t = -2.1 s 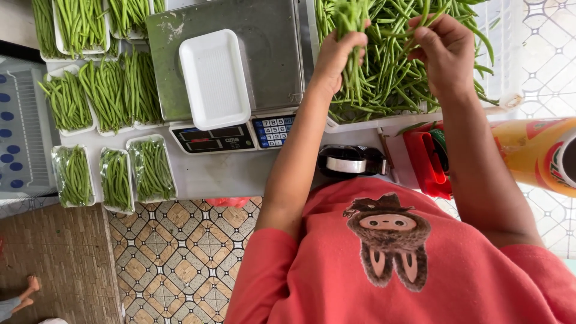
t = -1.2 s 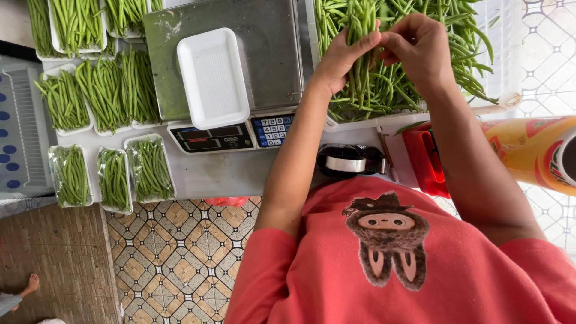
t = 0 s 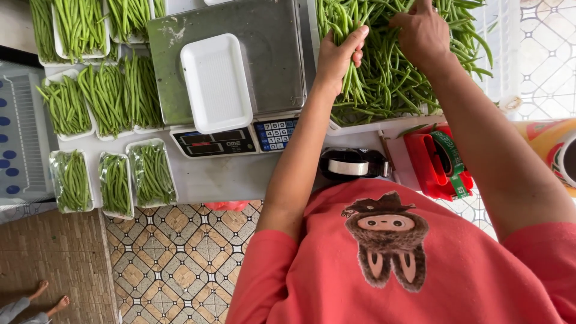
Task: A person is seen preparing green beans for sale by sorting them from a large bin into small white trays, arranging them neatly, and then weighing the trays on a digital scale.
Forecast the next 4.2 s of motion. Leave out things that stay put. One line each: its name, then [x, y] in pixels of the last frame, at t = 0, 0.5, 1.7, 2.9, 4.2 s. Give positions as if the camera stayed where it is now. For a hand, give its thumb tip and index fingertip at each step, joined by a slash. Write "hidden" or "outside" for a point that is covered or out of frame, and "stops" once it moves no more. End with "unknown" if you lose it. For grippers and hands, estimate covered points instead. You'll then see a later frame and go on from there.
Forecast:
right hand: [404, 23]/[391, 19] [393, 31]/[392, 32] [401, 35]/[398, 41] [446, 44]/[446, 48] [435, 11]/outside

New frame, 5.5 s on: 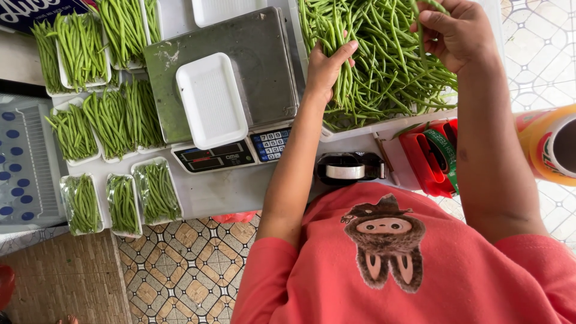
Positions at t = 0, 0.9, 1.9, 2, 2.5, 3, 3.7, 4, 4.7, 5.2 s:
large bunch of green beans: [339, 56] [341, 59] [342, 59] [342, 60] [359, 72] [345, 59] [341, 57] [338, 53] [330, 51] [332, 51]
left hand: [355, 45]/[347, 37] [361, 51]/[354, 41] [358, 47]/[353, 39] [359, 47]/[355, 43] [376, 69]/[372, 61] [364, 52]/[355, 51] [357, 47]/[349, 46] [355, 46]/[345, 43] [346, 43]/[335, 38] [345, 43]/[336, 39]
right hand: [420, 16]/[419, 9] [388, 40]/[389, 35] [477, 27]/[466, 19] [467, 25]/[460, 19] [382, 35]/[383, 39] [425, 44]/[430, 45] [405, 46]/[401, 48] [386, 72]/[399, 51] [418, 30]/[431, 16] [397, 42]/[403, 47]

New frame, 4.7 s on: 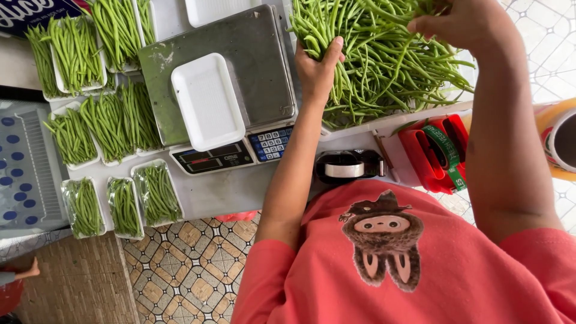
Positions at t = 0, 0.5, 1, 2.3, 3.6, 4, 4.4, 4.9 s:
large bunch of green beans: [324, 50] [326, 49] [326, 48] [326, 52] [325, 50] [324, 52] [325, 78] [298, 97]
left hand: [339, 41]/[329, 36] [338, 42]/[329, 37] [346, 42]/[335, 38] [339, 40]/[338, 42] [339, 41]/[336, 41] [339, 41]/[337, 45] [334, 71]/[327, 67] [295, 94]/[297, 89]
right hand: [413, 26]/[426, 10] [393, 38]/[399, 42] [379, 52]/[380, 55] [413, 50]/[411, 56] [420, 41]/[417, 47] [415, 44]/[412, 47] [357, 107]/[354, 110] [301, 96]/[293, 91]

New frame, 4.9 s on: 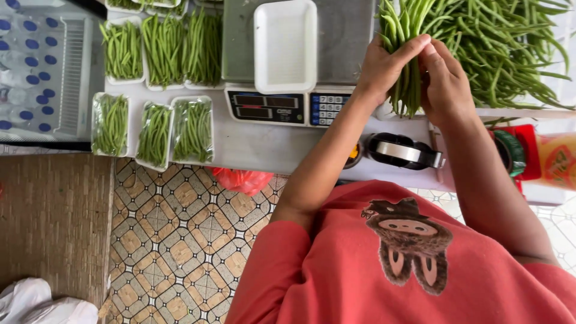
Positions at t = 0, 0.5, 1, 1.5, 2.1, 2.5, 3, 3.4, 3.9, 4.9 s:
large bunch of green beans: [407, 54] [293, 45] [290, 39] [294, 47] [286, 46] [283, 44] [288, 48] stops
left hand: [425, 39]/[421, 39] [298, 32]/[295, 31] [292, 27]/[283, 27] [277, 32]/[262, 37] [273, 43]/[252, 53] [263, 29]/[258, 42] [254, 29]/[254, 43] [283, 26]/[278, 30] [397, 35]/[389, 41] [430, 3]/[430, 2]
right hand: [427, 46]/[411, 42] [295, 47]/[285, 51] [297, 41]/[291, 54] [305, 46]/[308, 39] [303, 52]/[302, 47] [288, 54]/[298, 50] [307, 47]/[309, 41] [363, 46]/[371, 51] [418, 66]/[426, 52] [452, 52]/[447, 39]

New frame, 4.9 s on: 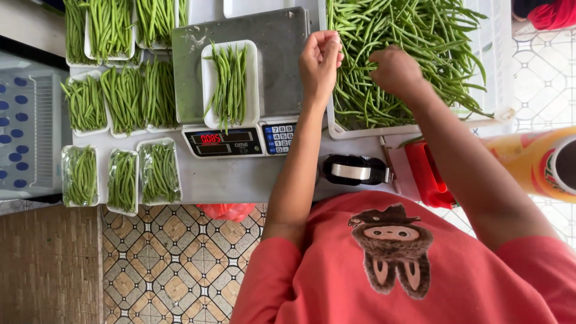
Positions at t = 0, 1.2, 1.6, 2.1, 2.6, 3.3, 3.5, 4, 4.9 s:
small bunch of green beans: hidden [303, 41] [293, 56] [324, 41] [306, 55] [303, 51] [305, 50] [312, 51] [329, 42]
left hand: [336, 39]/[338, 38] [304, 33]/[308, 26] [299, 29]/[302, 37] [330, 30]/[340, 29] [316, 43]/[320, 54] [303, 47]/[310, 48] [305, 46]/[312, 47] [311, 45]/[319, 46] [341, 25]/[340, 51]
right hand: [376, 74]/[372, 62] [359, 63]/[352, 66] [336, 57]/[338, 62] [348, 57]/[344, 62] [332, 31]/[336, 29] [340, 69]/[351, 50] [341, 84]/[347, 65] [395, 31]/[405, 25] [370, 49]/[381, 49]

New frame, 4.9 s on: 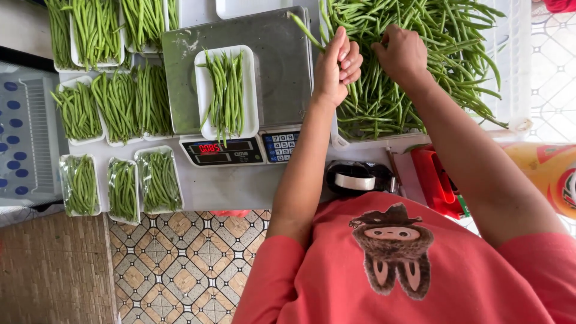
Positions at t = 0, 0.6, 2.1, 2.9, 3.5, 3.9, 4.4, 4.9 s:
small bunch of green beans: [331, 50] [343, 50] [327, 53] [326, 54] [326, 54] [330, 50] [363, 47] [348, 50]
left hand: [345, 31]/[344, 60] [358, 34]/[376, 44] [331, 32]/[340, 49] [327, 32]/[336, 49] [330, 34]/[338, 50] [341, 34]/[350, 48] [380, 53]/[382, 57] [366, 41]/[366, 57]
right hand: [375, 46]/[388, 47] [428, 39]/[430, 33] [427, 18]/[420, 18] [361, 74]/[369, 71] [400, 27]/[396, 23] [400, 23]/[407, 20] [396, 27]/[394, 22] [389, 50]/[386, 55]

